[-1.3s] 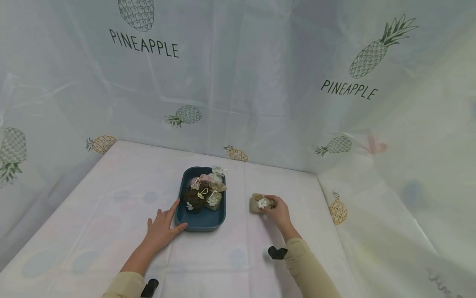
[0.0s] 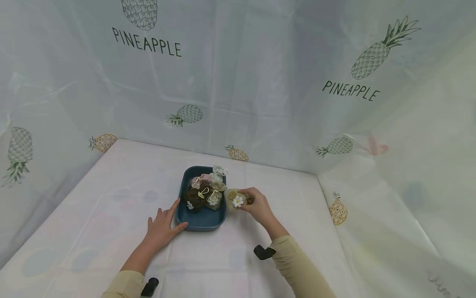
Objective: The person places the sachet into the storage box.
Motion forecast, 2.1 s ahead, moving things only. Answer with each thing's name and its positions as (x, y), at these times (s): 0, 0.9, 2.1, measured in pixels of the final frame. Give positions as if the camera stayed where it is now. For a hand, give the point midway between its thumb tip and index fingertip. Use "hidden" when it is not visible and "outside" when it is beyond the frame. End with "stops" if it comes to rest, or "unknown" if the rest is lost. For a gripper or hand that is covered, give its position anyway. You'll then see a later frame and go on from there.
tan sachet with white flower: (238, 199) (212, 210) (200, 218)
right hand: (239, 202) (215, 213) (204, 218)

